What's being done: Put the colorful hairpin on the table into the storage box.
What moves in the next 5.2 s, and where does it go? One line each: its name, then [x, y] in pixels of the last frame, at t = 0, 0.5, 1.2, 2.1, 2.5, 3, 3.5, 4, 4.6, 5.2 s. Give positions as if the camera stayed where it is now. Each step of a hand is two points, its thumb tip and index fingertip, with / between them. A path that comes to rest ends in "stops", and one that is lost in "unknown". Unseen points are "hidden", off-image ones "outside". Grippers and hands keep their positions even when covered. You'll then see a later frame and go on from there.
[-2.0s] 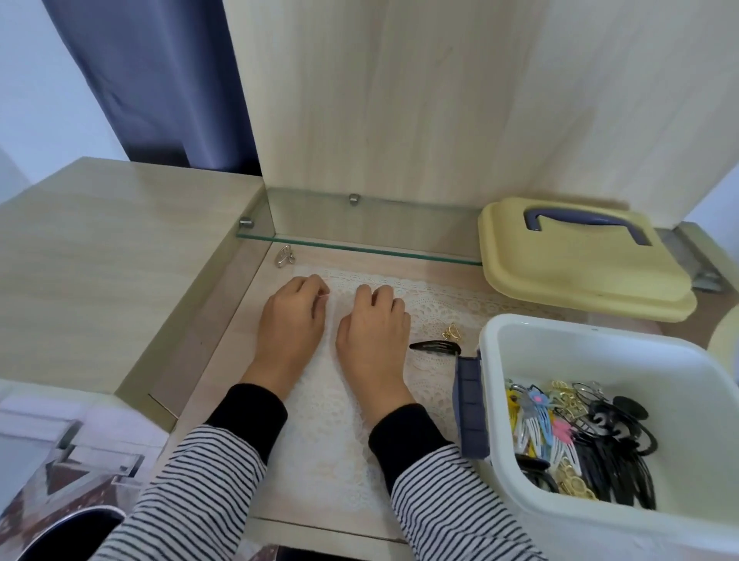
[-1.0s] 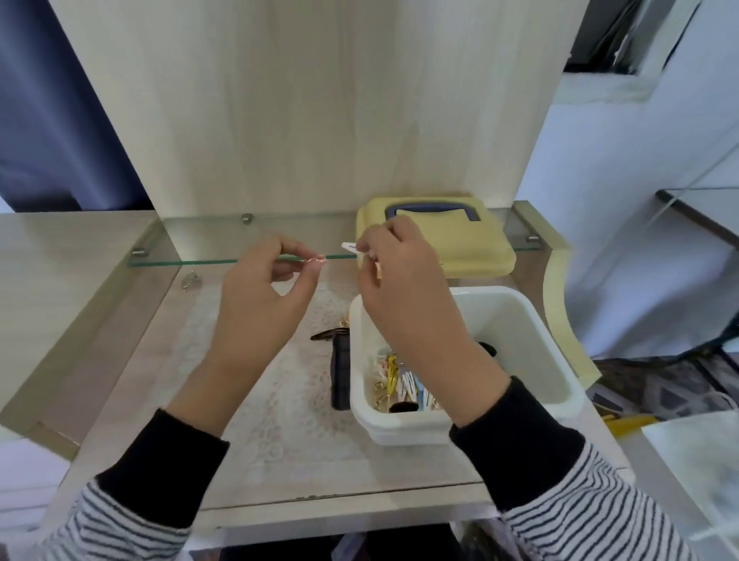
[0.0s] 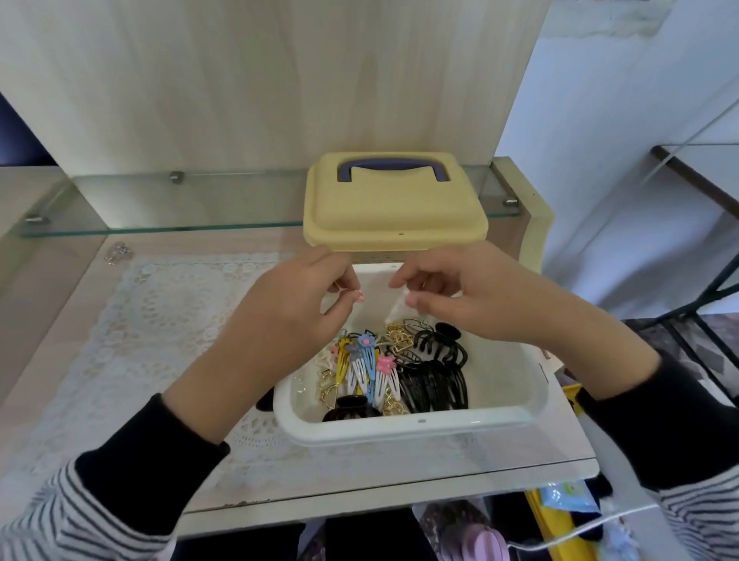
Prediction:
white snap hair clip: [398, 307] [385, 365] stops
small pink claw clip: [358, 296] [356, 297] hidden [421, 349] stops
silver metal claw clip: [118, 252] [118, 252] [118, 252] [118, 252] [118, 252] [118, 252] [118, 252] [116, 261] [114, 271] [118, 270]
black snap hair clip: [265, 315] [265, 315] [265, 315] [265, 315] [265, 315] [265, 315] [265, 315] [240, 307] [206, 318] [198, 315]
left hand: [356, 294]/[354, 294] [353, 293]/[348, 297] [409, 315]/[412, 320] [337, 268]/[344, 254] [193, 291]/[200, 276] [130, 345]/[109, 309] [140, 297]/[105, 267] [137, 271]/[115, 244] [125, 271]/[102, 250] [99, 273]/[114, 259]
right hand: [406, 296]/[393, 287] [382, 344]/[374, 344] [441, 238]/[440, 225] [401, 258]/[406, 241] [231, 297]/[242, 271] [175, 351]/[186, 311] [206, 322]/[244, 291] [207, 322]/[238, 292] [221, 335]/[222, 317] [222, 330]/[217, 318]

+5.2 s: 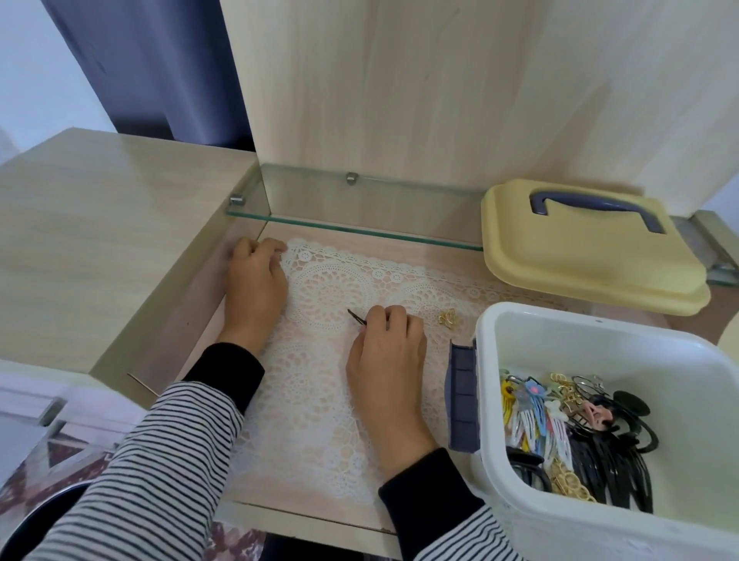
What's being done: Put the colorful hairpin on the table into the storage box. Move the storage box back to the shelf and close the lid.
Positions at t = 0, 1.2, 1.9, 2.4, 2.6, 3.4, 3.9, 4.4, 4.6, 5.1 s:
silver metal claw clip: [278, 254] [361, 242] [596, 357] [581, 380] [580, 395] stops
black snap hair clip: [361, 319] [459, 276] [655, 449] [634, 463] hidden hidden hidden hidden hidden hidden
left hand: [269, 256]/[281, 245] [370, 241]/[372, 229] [615, 363]/[615, 356] [574, 368]/[590, 378] [576, 371]/[577, 378] [619, 361]/[617, 342] [496, 291]/[508, 284] [344, 308]/[344, 285] [313, 324]/[306, 296] [296, 337]/[294, 303]
right hand: [372, 337]/[370, 324] [459, 279]/[444, 275] [666, 417]/[634, 450] [649, 423]/[606, 435] [690, 363]/[642, 366] [727, 357]/[710, 333] [735, 352]/[713, 327] [511, 311]/[512, 278] [387, 327]/[385, 293] [370, 336]/[403, 304]

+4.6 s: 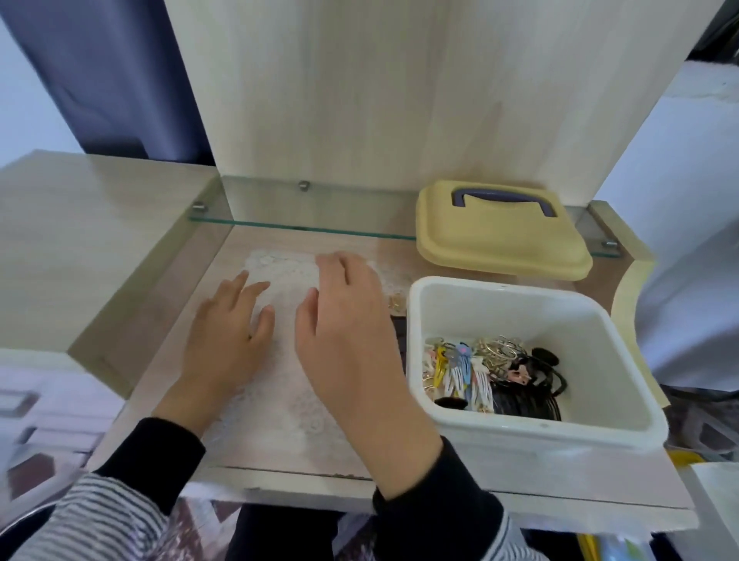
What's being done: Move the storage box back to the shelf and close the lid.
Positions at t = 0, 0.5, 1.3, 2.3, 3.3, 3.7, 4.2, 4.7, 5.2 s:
small gold claw clip: [397, 304] hidden hidden hidden [442, 245] [522, 280] [518, 323] [502, 337] [492, 344]
left hand: [267, 309]/[262, 289] [254, 327]/[252, 298] [254, 326]/[253, 297] [254, 327]/[255, 298] [405, 275]/[414, 262] [444, 269]/[454, 267] [434, 272]/[456, 287] stops
right hand: [317, 292]/[318, 269] [321, 320]/[350, 291] [339, 314]/[357, 281] [338, 334]/[345, 316] [429, 253]/[426, 239] [510, 284]/[515, 274] [513, 324]/[511, 318] [504, 330]/[483, 329] [505, 361]/[495, 358]

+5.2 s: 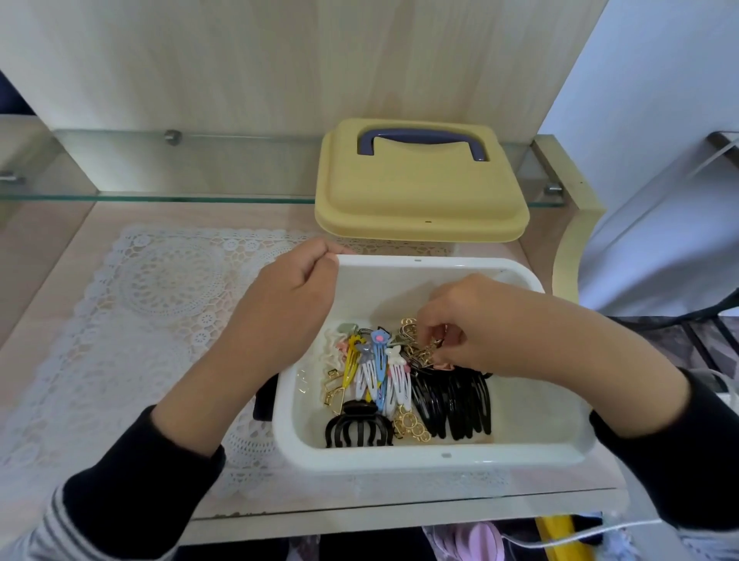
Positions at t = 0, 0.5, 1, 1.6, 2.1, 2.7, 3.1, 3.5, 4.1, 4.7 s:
small gold claw clip: [413, 331] [298, 320] stops
white storage box: [430, 364] [430, 361] [431, 352] [417, 337] [311, 336] [301, 332] [298, 365] stops
yellow lid with handle: [421, 179] [421, 179] [421, 179] [421, 179] [421, 179] [421, 179] [421, 179] [421, 179] [424, 182] [413, 158]
left hand: [331, 247]/[358, 265] [312, 242]/[345, 244] [281, 293]/[314, 287] [255, 317]/[284, 294] [124, 314]/[159, 310] [115, 301]/[161, 285] [156, 140]/[203, 142] [314, 116]/[323, 140] [345, 113]/[360, 138] [292, 104]/[306, 108]
right hand: [428, 351]/[417, 348] [523, 258]/[508, 248] [565, 315]/[527, 284] [491, 372]/[510, 330] [422, 332]/[410, 344] [425, 313]/[402, 311] [584, 236]/[570, 242] [561, 154]/[548, 172] [507, 152]/[500, 170] [516, 117]/[514, 143]

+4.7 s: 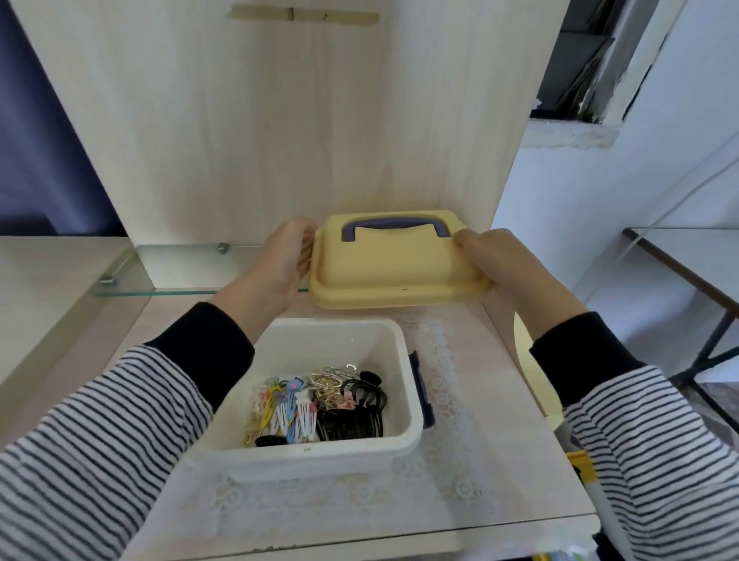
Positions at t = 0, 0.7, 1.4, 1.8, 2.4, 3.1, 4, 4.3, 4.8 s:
yellow lid with handle: [398, 259] [314, 326] [306, 372] [312, 377] stops
left hand: [320, 231]/[329, 233] [219, 295]/[231, 280] [221, 342]/[219, 329] [226, 344]/[219, 325] [228, 346]/[223, 329] [231, 354]/[233, 370] [235, 352]/[244, 360] [234, 351]/[237, 340] [231, 348]/[238, 340]
right hand: [462, 233]/[465, 248] [406, 290]/[406, 300] [413, 348]/[399, 334] [416, 364]/[404, 349] [411, 360]/[403, 351] [400, 365]/[399, 373] [406, 361]/[391, 354] [405, 359]/[388, 340] [410, 360]/[395, 332]

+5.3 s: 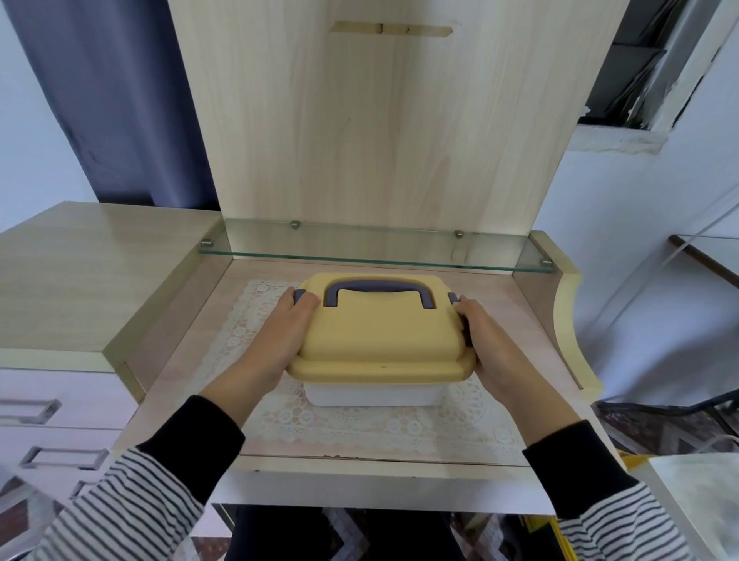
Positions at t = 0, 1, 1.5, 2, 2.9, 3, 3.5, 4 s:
white storage box: [375, 391] [378, 391] [441, 317] [494, 231] [484, 242] [484, 245] [484, 251] [483, 251]
yellow lid with handle: [379, 326] [378, 326] [442, 251] [495, 176] [488, 195] [488, 197] stops
left hand: [313, 292]/[321, 300] [291, 313]/[325, 308] [346, 239]/[375, 251] [409, 172]/[413, 181] [418, 181]/[434, 173] [419, 184]/[436, 176] [419, 189]/[439, 184] [406, 208]/[414, 200]
right hand: [453, 300]/[437, 299] [461, 316]/[446, 301] [536, 242]/[513, 236] [582, 167]/[558, 162] [557, 187]/[541, 183] [556, 191]/[541, 187] [562, 201]/[545, 199] [587, 230]/[563, 219]

